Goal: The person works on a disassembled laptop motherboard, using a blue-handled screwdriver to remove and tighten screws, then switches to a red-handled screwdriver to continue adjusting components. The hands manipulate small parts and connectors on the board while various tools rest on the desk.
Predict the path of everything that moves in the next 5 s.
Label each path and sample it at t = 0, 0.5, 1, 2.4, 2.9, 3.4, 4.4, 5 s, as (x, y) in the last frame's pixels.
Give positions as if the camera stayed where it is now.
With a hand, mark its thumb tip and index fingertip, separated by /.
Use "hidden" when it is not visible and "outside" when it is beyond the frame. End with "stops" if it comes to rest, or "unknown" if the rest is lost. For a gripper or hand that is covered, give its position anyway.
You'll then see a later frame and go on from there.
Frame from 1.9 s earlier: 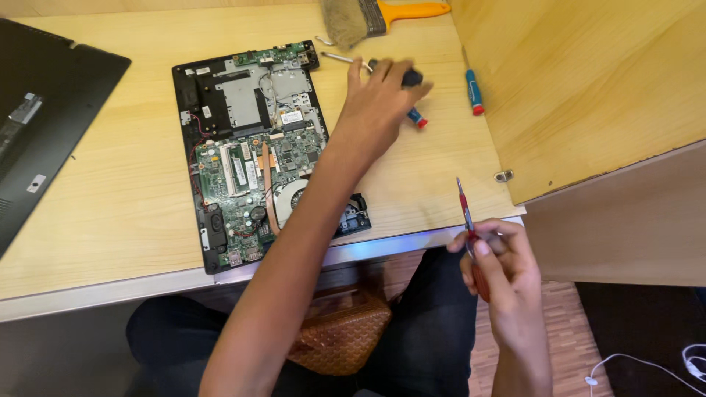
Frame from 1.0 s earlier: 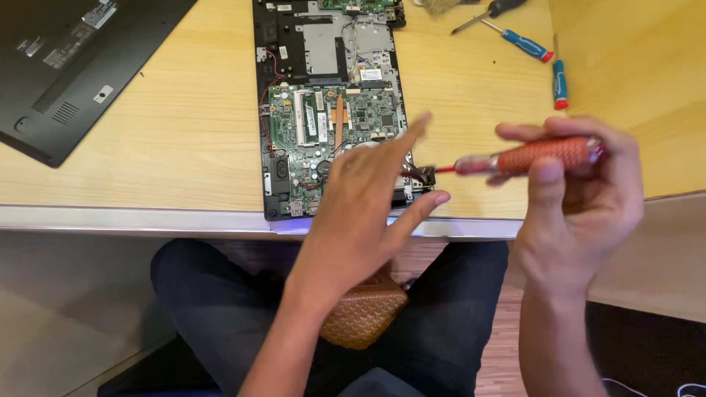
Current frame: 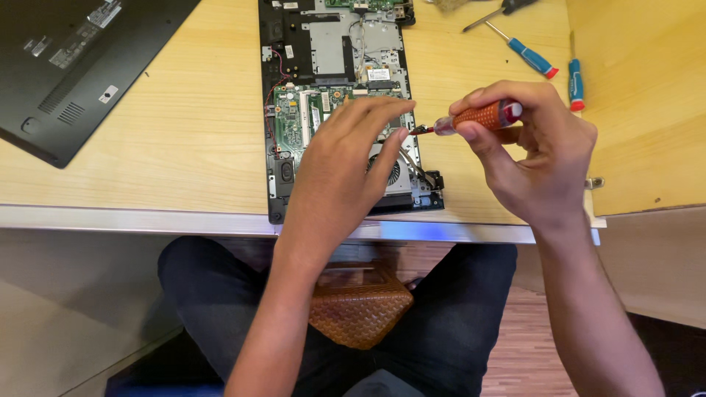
red-handled screwdriver: (463, 121) (480, 106) (476, 105) (445, 87) (434, 103) (447, 93) (425, 104) (447, 78)
left hand: (404, 134)/(412, 105) (385, 175)/(379, 136) (384, 171)/(376, 134) (449, 98)/(447, 100) (457, 112)/(442, 104) (443, 113)/(447, 91) (441, 121)/(438, 85) (437, 114)/(438, 83)
right hand: (458, 124)/(481, 103) (480, 94)/(503, 73) (476, 91)/(499, 70) (450, 37)/(468, 75) (462, 54)/(486, 75) (472, 66)/(448, 58) (434, 77)/(448, 81) (426, 73)/(444, 81)

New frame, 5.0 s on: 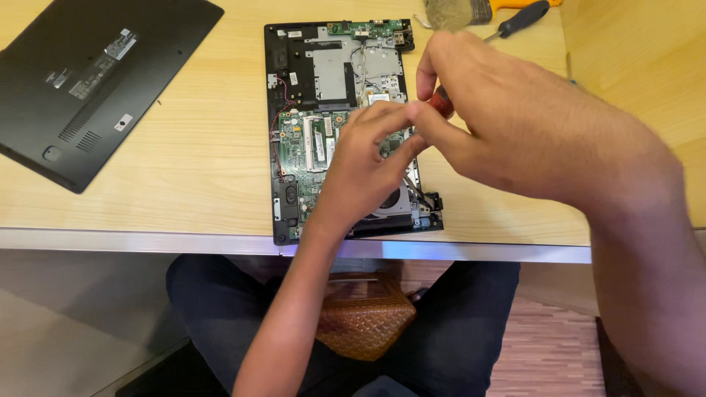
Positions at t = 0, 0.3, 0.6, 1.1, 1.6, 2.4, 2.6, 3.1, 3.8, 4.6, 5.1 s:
red-handled screwdriver: (440, 104) (446, 106) (433, 127) (439, 104) (433, 120) (453, 108) (454, 105) (449, 227) (398, 241) (508, 191) (513, 188)
left hand: (431, 138)/(431, 108) (437, 138)/(439, 116) (449, 142)/(448, 99) (436, 139)/(446, 119) (430, 136)/(416, 129) (452, 159)/(431, 122) (441, 141)/(443, 118) (432, 154)/(423, 137) (419, 158)/(422, 141) (388, 156)/(414, 161) (405, 202)/(406, 188)
right hand: (418, 104)/(436, 109) (449, 113)/(437, 109) (455, 90)/(460, 68) (436, 110)/(445, 94) (414, 129)/(421, 91) (440, 129)/(435, 75) (464, 118)/(457, 57) (491, 133)/(463, 107) (391, 279)/(375, 255) (504, 236)/(521, 222) (511, 237)/(528, 219)

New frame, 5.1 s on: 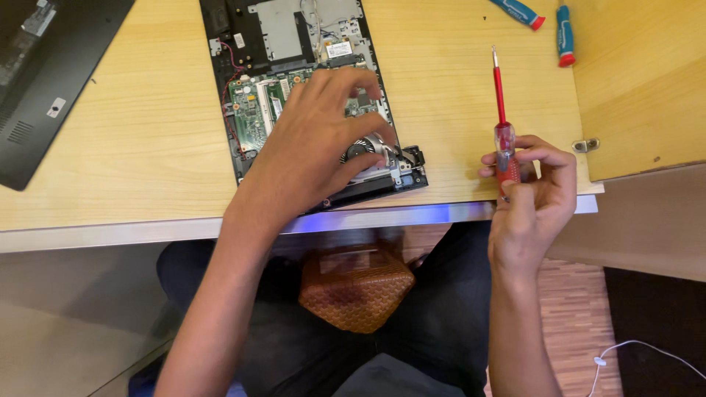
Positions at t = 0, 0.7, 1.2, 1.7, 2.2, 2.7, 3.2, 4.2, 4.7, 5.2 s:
red-handled screwdriver: (504, 132) (493, 138) (488, 139) (481, 143) (421, 129) (400, 143) (402, 142) (397, 146) (412, 145) (494, 117)
left hand: (384, 163)/(383, 148) (391, 156)/(372, 142) (391, 156)/(378, 143) (388, 136)/(387, 135) (352, 109)/(355, 95) (369, 124)/(365, 114) (371, 128)/(366, 112) (367, 127)/(360, 110) (378, 137)/(378, 126) (372, 132)/(384, 121)
right hand: (506, 185)/(523, 163) (503, 183)/(512, 169) (501, 179)/(506, 170) (499, 181)/(501, 170) (433, 176)/(452, 164) (424, 178)/(433, 168) (424, 177)/(432, 169) (417, 180)/(425, 175) (463, 159)/(462, 150) (496, 145)/(531, 135)

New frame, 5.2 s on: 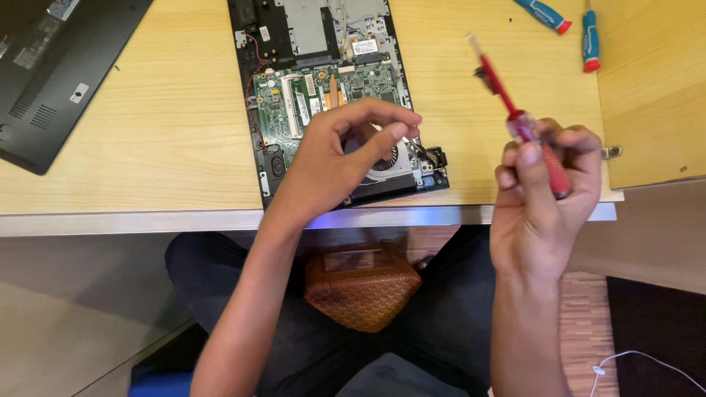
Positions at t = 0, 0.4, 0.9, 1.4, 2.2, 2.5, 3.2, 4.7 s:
red-handled screwdriver: (521, 121) (582, 94) (547, 72) (508, 67) (536, 74) (505, 87) (458, 98) (439, 99)
left hand: (404, 131)/(416, 121) (384, 115)/(398, 110) (371, 101)/(385, 96) (368, 100)/(381, 95) (275, 90)/(252, 36) (287, 121)/(271, 77) (282, 122)/(275, 85) (283, 121)/(273, 84)
right hand: (526, 150)/(562, 141) (647, 113)/(646, 88) (582, 44)/(590, 28) (528, 42)/(550, 19) (580, 49)/(596, 45) (529, 63)/(556, 57) (480, 92)/(512, 72) (458, 92)/(487, 75)

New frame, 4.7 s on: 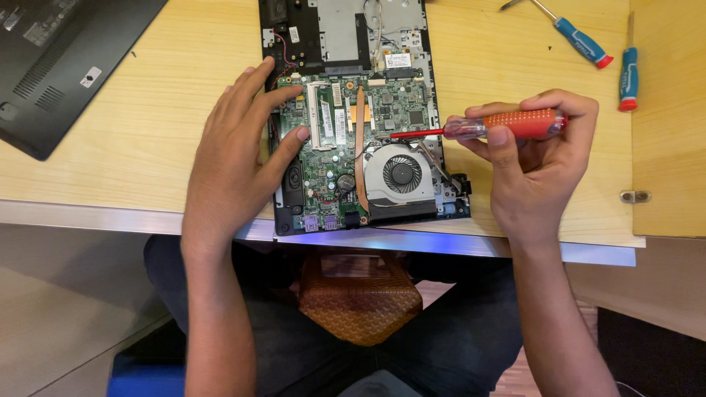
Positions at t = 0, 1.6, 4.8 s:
red-handled screwdriver: (477, 128) (505, 10) outside
left hand: (305, 131)/(298, 89) (303, 137)/(301, 96) (469, 22)/outside
right hand: (501, 124)/(532, 109) outside outside

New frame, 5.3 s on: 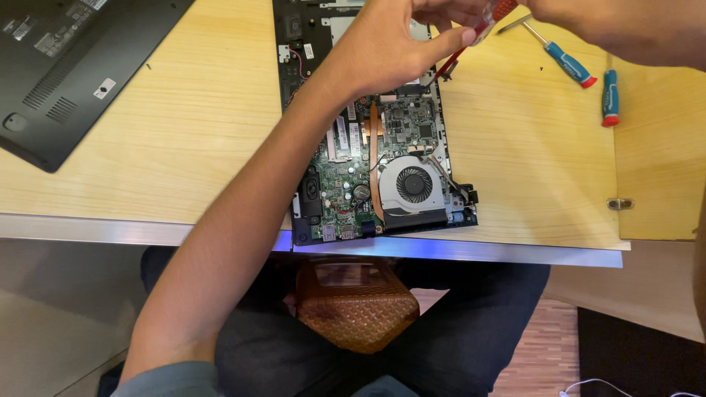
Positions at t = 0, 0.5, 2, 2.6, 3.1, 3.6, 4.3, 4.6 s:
red-handled screwdriver: (483, 26) hidden (387, 186) (389, 190) (384, 172) (377, 187) (371, 187) (368, 181)
right hand: (491, 2)/(502, 15) (406, 254)/(403, 188) (416, 232)/(438, 193) (419, 232)/(438, 197) (431, 229)/(441, 197) (434, 230)/(444, 198) (435, 230)/(441, 206) (434, 230)/(441, 206)

